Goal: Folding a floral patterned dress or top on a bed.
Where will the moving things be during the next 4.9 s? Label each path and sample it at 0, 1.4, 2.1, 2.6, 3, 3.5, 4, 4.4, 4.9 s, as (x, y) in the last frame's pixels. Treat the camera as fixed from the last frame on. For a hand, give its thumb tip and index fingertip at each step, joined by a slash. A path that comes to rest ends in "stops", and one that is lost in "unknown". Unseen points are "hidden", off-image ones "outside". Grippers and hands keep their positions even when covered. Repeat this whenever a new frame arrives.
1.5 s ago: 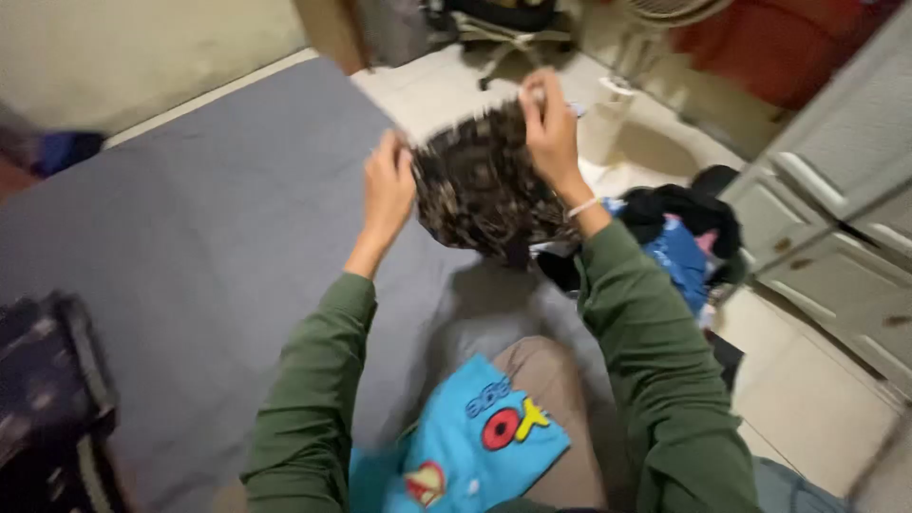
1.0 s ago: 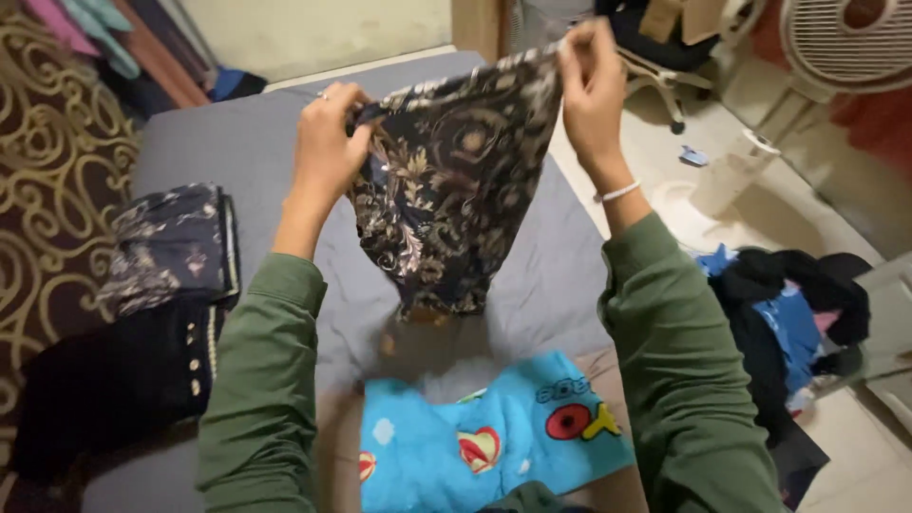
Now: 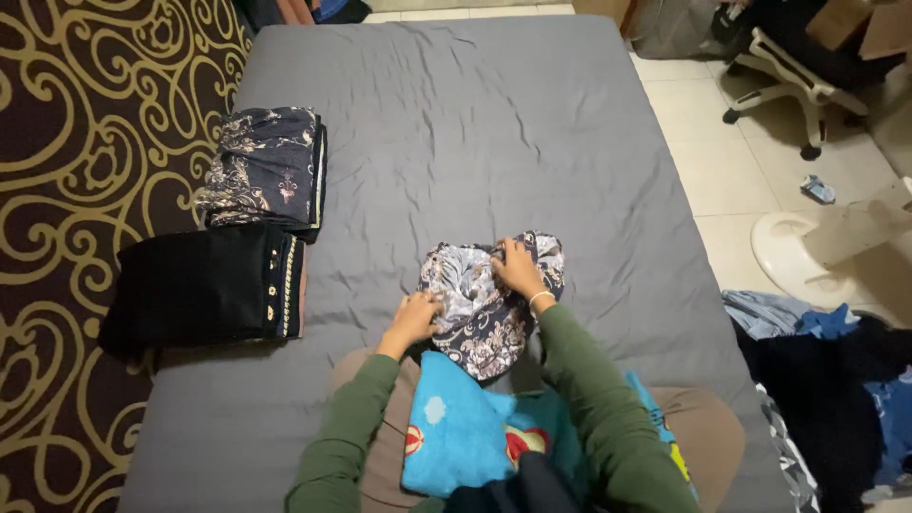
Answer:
dark floral dress with mustard trim: (484, 302) (667, 212) (685, 230) (616, 248) (540, 267) (533, 269) stops
left hand: (438, 328)/(441, 309) (543, 134)/(541, 113) (639, 92)/(650, 71) (494, 127)/(482, 106) (443, 269)/(435, 268) (438, 268)/(432, 269) (411, 249)/(413, 255) (417, 274)/(411, 268) (425, 275)/(423, 279)
right hand: (493, 257)/(500, 241) (807, 145)/(870, 98) outside (517, 281)/(528, 254) (574, 289)/(575, 282) (593, 325)/(604, 332) (634, 299)/(626, 311) (646, 308)/(642, 306) (597, 321)/(594, 319)

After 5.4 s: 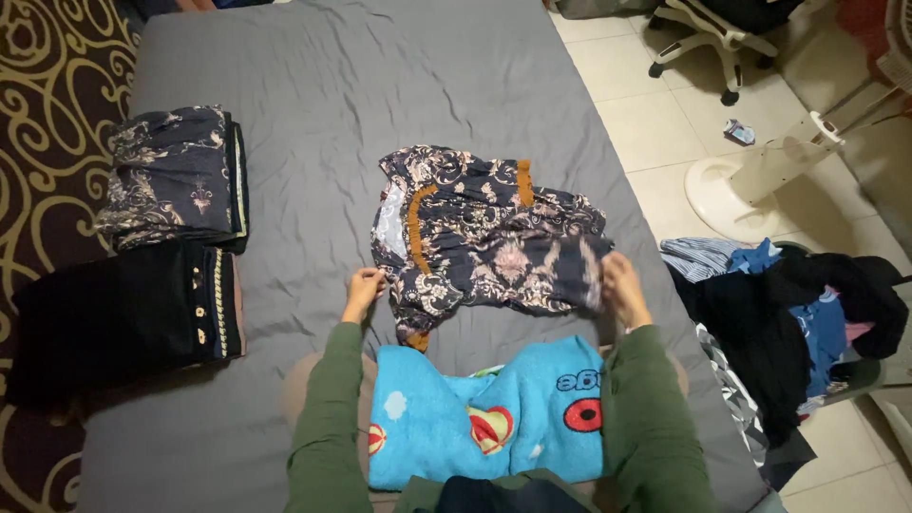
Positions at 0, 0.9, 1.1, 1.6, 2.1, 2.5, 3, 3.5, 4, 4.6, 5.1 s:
dark floral dress with mustard trim: (487, 238) (492, 239) (498, 233) (506, 232) (512, 228) (517, 235) (518, 228) (515, 243) (523, 240) (540, 238) (538, 245)
left hand: (385, 266)/(385, 268) (433, 315)/(430, 306) (453, 317)/(454, 308) (418, 257)/(416, 252) (425, 248)/(419, 242) (444, 225)/(445, 217) (407, 216)/(405, 204) (393, 208)/(386, 190) (406, 188)/(398, 192) (461, 166)/(460, 158) (492, 166)/(489, 164)
right hand: (604, 258)/(605, 252) (611, 254)/(619, 243) (495, 278)/(491, 278) (456, 317)/(455, 304) (465, 317)/(465, 310) (550, 268)/(545, 267) (548, 253)/(547, 245) (527, 258)/(532, 254) (548, 270)/(550, 270) (617, 274)/(609, 280) (588, 285)/(604, 290)

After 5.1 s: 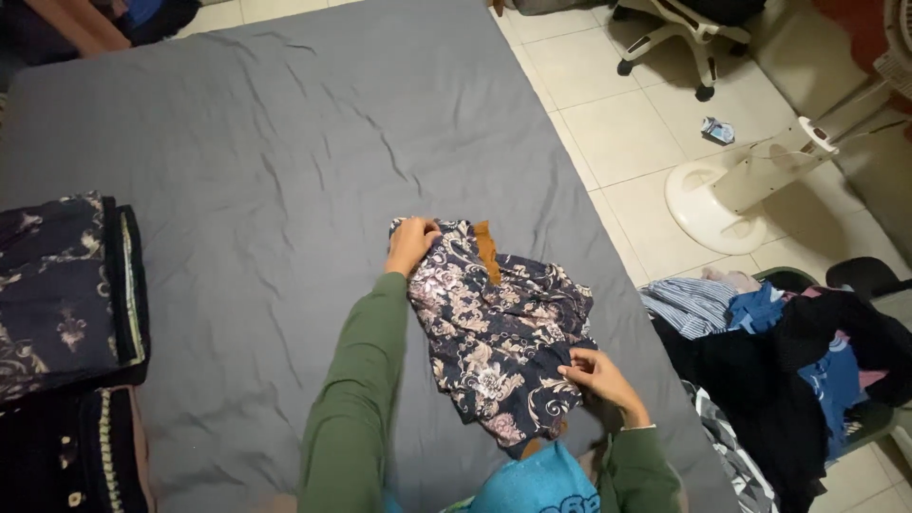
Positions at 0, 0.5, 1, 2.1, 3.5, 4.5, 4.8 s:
dark floral dress with mustard trim: (499, 325) (503, 324) (499, 323) (565, 329) (829, 217) (643, 286) outside
left hand: (439, 232)/(437, 228) (439, 244)/(430, 222) (418, 220)/(414, 214) (208, 191)/(201, 189) outside (594, 69)/(588, 58) outside
right hand: (559, 370)/(578, 374) (564, 365)/(582, 369) (561, 372)/(583, 373) outside outside outside outside

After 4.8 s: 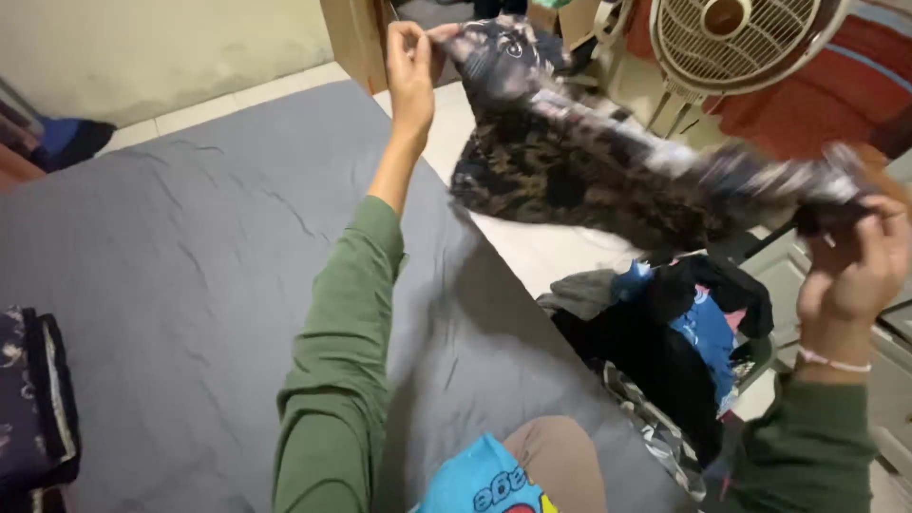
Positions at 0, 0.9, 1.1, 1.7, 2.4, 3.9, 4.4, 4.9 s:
dark floral dress with mustard trim: (620, 164) (433, 335) (393, 347) (398, 349) (408, 355) (399, 362) (399, 360) (406, 346)
left hand: (426, 35)/(427, 38) (267, 260)/(263, 255) (210, 282)/(201, 282) (212, 324)/(203, 318) (278, 355)/(282, 360) (229, 349)/(216, 343) (211, 373)/(213, 375) (267, 400)/(263, 404)
right hand: (860, 221)/(861, 215) (394, 474)/(391, 474) (354, 496)/(350, 495) (349, 492)/(333, 485) (506, 274)/(526, 265) (472, 241)/(484, 248) (501, 240)/(502, 244) (517, 308)/(533, 310)

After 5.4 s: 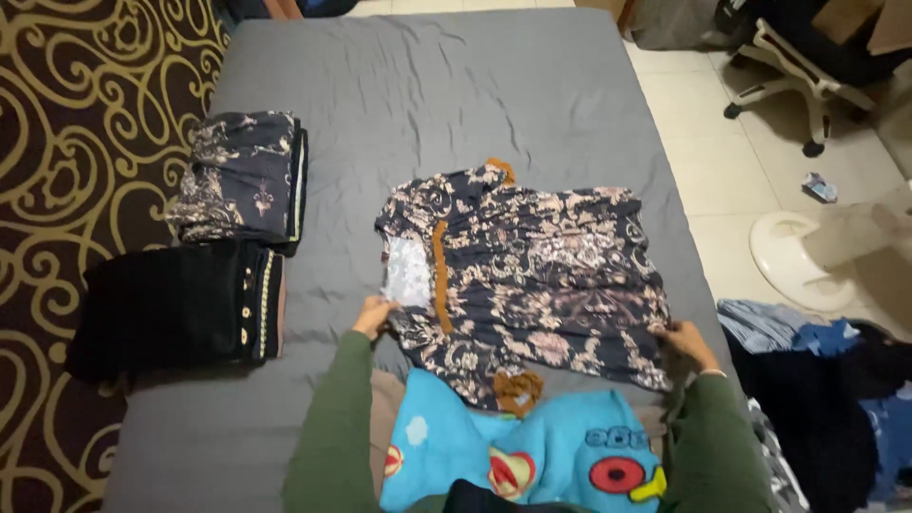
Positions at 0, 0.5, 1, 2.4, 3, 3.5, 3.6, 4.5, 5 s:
dark floral dress with mustard trim: (523, 282) (518, 284) (517, 286) (517, 282) (520, 283) (508, 288) (506, 285) (499, 284) (510, 288)
left hand: (402, 299)/(402, 301) (398, 310)/(393, 299) (410, 333)/(397, 321) (390, 313)/(382, 311) (403, 329)/(396, 339) (385, 305)/(377, 295) (404, 299)/(398, 286) (398, 223)/(389, 213) (419, 186)/(405, 189)
right hand: (648, 328)/(656, 337) (665, 329)/(662, 332) (652, 337)/(659, 343) (662, 338)/(663, 350) (665, 341)/(661, 343) (664, 323)/(667, 320) (638, 306)/(639, 301) (639, 218)/(639, 225) (634, 184)/(639, 187)

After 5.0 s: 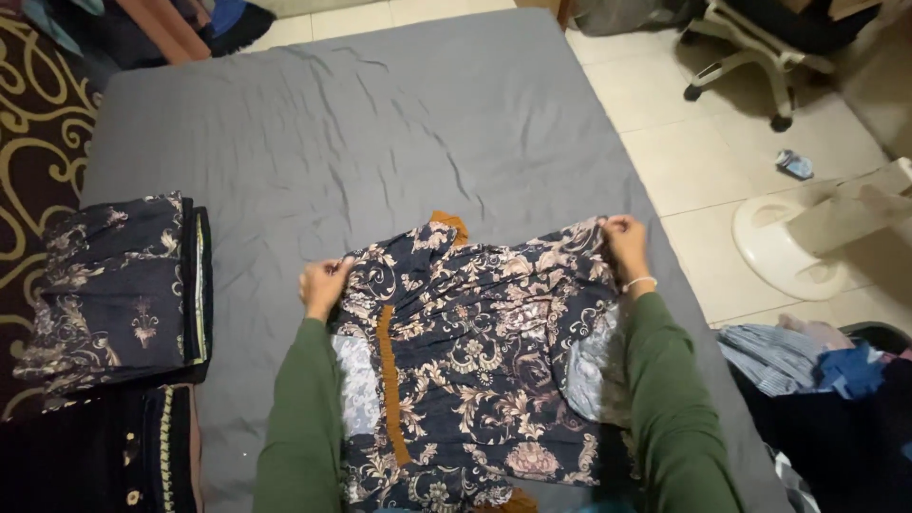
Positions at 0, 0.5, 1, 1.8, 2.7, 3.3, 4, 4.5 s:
dark floral dress with mustard trim: (477, 363) (486, 352) (483, 359) (483, 357) (488, 348) (493, 355) (497, 368) (498, 382)
left hand: (353, 260)/(338, 262) (346, 256)/(340, 251) (342, 285)/(344, 288) (335, 282)/(327, 299) (334, 330)/(316, 297) (329, 323)/(325, 310) (320, 335)/(315, 324) (342, 390)/(328, 389)
right hand: (600, 220)/(606, 222) (619, 191)/(622, 185) (620, 242)/(620, 245) (604, 250)/(609, 256) (620, 269)/(636, 267) (639, 262)/(645, 256) (647, 297)/(665, 274) (655, 350)/(655, 380)

